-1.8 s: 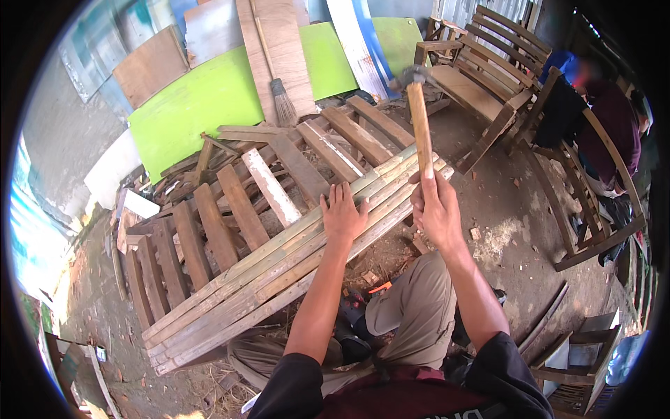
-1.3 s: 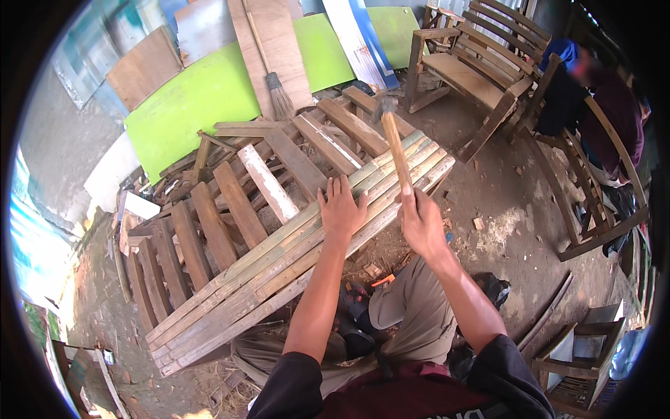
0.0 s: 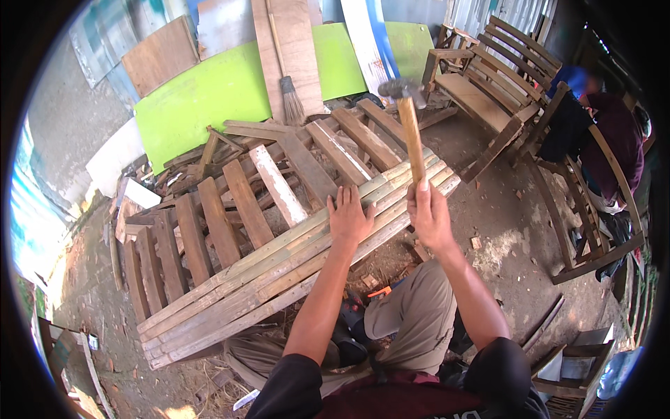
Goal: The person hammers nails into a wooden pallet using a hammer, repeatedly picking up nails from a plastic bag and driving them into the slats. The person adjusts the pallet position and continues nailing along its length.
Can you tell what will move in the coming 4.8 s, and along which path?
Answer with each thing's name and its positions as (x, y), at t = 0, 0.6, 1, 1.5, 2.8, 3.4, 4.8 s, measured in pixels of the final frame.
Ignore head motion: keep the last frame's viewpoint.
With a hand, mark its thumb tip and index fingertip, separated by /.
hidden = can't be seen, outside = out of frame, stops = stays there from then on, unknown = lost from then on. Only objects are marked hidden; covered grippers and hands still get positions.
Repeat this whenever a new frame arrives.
wooden-handled claw hammer: (411, 136) (392, 188) (438, 119) (429, 115) (415, 144) (392, 189) (388, 189)
right hand: (419, 184)/(408, 205) (407, 207)/(406, 228) (440, 167)/(425, 190) (435, 168)/(422, 194) (419, 193)/(413, 213) (406, 214)/(405, 233) (400, 222)/(403, 241)

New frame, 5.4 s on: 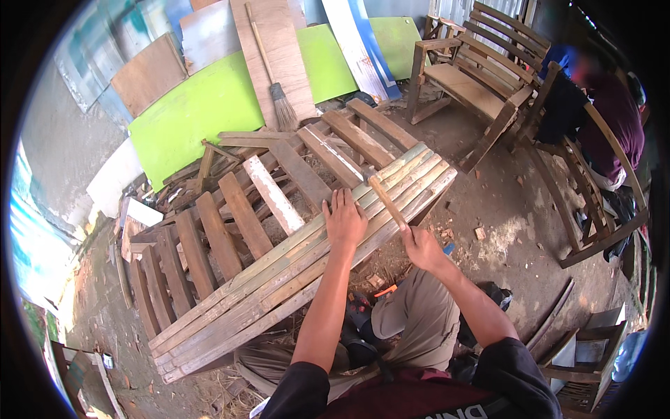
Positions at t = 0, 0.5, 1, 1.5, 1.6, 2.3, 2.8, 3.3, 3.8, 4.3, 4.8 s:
left hand: (356, 204)/(346, 189) (352, 210)/(336, 191) (481, 299)/(485, 295) (464, 324)/(461, 311) (462, 327)/(461, 315) (453, 332)/(450, 319) (420, 333)/(415, 318) (414, 333)/(406, 319) stops
right hand: (402, 225)/(410, 242) (403, 223)/(409, 210) (466, 306)/(467, 304) (425, 334)/(426, 333) (423, 332)/(424, 330) (426, 329)/(428, 328) (421, 336)/(419, 329) stops

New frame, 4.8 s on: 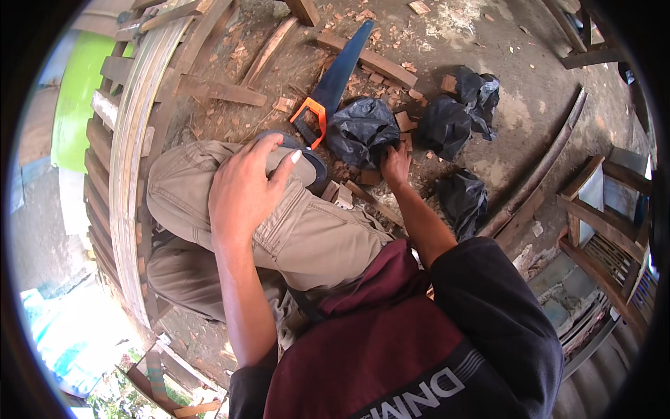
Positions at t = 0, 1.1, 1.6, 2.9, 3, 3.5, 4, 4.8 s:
wooden-handled claw hammer: (171, 15) (171, 15) (171, 15) (171, 15) (171, 15) outside outside outside
small metal nail: hidden hidden hidden (182, 109) (163, 111) (126, 76) (143, 74) (149, 67)
left hand: (292, 159)/(275, 139) (289, 160)/(273, 142) (290, 160)/(274, 143) (176, 117)/(172, 108) (157, 117)/(157, 111) (126, 78)/(123, 74) (139, 77)/(141, 75) (147, 71)/(148, 69)
right hand: (383, 153)/(387, 147) (382, 147)/(384, 144) (381, 148)/(387, 142) (195, 117)/(178, 104) (171, 92)/(153, 74) (186, 4)/(209, 1) (177, 11)/(199, 16) (179, 13)/(202, 16)

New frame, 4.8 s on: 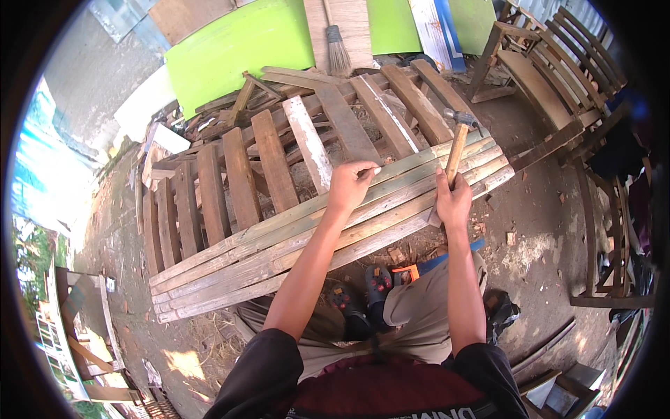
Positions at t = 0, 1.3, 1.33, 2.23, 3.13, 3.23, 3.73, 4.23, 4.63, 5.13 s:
wooden-handled claw hammer: (456, 153) (410, 187) (410, 185) (418, 172) (408, 180) (406, 184) (408, 181) (406, 183) (406, 181) (415, 163)
left hand: (377, 170)/(375, 166) (380, 178)/(379, 171) (379, 178)/(378, 171) (379, 174)/(376, 168) (382, 172)/(378, 166) (382, 172)/(378, 166) (380, 172)/(376, 167) (380, 173)/(377, 166) (382, 201)/(363, 173) (385, 204)/(361, 173)
right hand: (439, 170)/(442, 186) (420, 219)/(428, 215) (420, 218)/(429, 214) (421, 208)/(431, 209) (414, 215)/(424, 213) (415, 213)/(423, 211) (416, 212)/(425, 210) (412, 213)/(423, 212) (415, 211)/(425, 211) (419, 198)/(431, 200)

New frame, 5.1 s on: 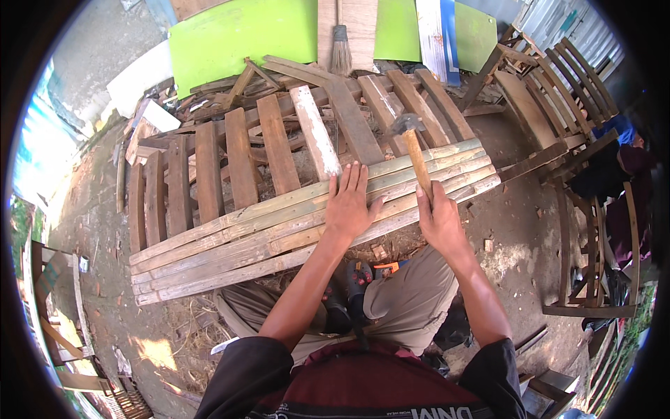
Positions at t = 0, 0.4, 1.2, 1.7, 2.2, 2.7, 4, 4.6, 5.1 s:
wooden-handled claw hammer: (418, 161) (406, 174) (411, 169) (399, 182) (414, 160) (416, 177) (409, 188) (405, 193) (405, 193)
left hand: (381, 198)/(361, 166) (382, 198)/(363, 165) (381, 197)/(361, 165) (382, 197)/(361, 165) (381, 197)/(355, 162) (372, 186)/(350, 163) (390, 222)/(393, 209) (453, 324)/(451, 318) (426, 324)/(420, 317)
right hand: (419, 193)/(428, 196) (418, 200)/(427, 197) (412, 196)/(421, 198) (412, 198)/(419, 199) (418, 194)/(422, 202) (410, 205)/(417, 214) (420, 222)/(429, 206) (415, 323)/(415, 323) (400, 319)/(404, 314)

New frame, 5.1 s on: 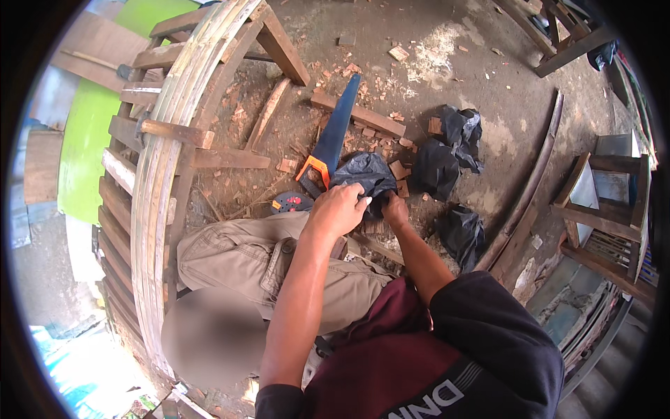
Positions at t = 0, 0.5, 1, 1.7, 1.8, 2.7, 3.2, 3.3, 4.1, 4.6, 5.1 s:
wooden-handled claw hammer: (173, 132) (173, 132) (173, 132) (173, 132) (173, 132) (173, 132) (173, 132) (164, 123) (113, 275) (118, 268) (118, 271)
small metal nail: hidden hidden hidden hidden hidden (280, 154) (158, 231) (149, 250) (143, 333) (145, 326) (145, 327)
right hand: (384, 201)/(385, 193) (386, 204)/(390, 192) (387, 204)/(380, 194) (387, 199)/(382, 193) (386, 196)/(383, 190) (285, 153)/(278, 155) (161, 181)/(166, 158) (174, 146)/(180, 114) (128, 298)/(135, 293) (132, 298)/(137, 287) (133, 298)/(139, 288)

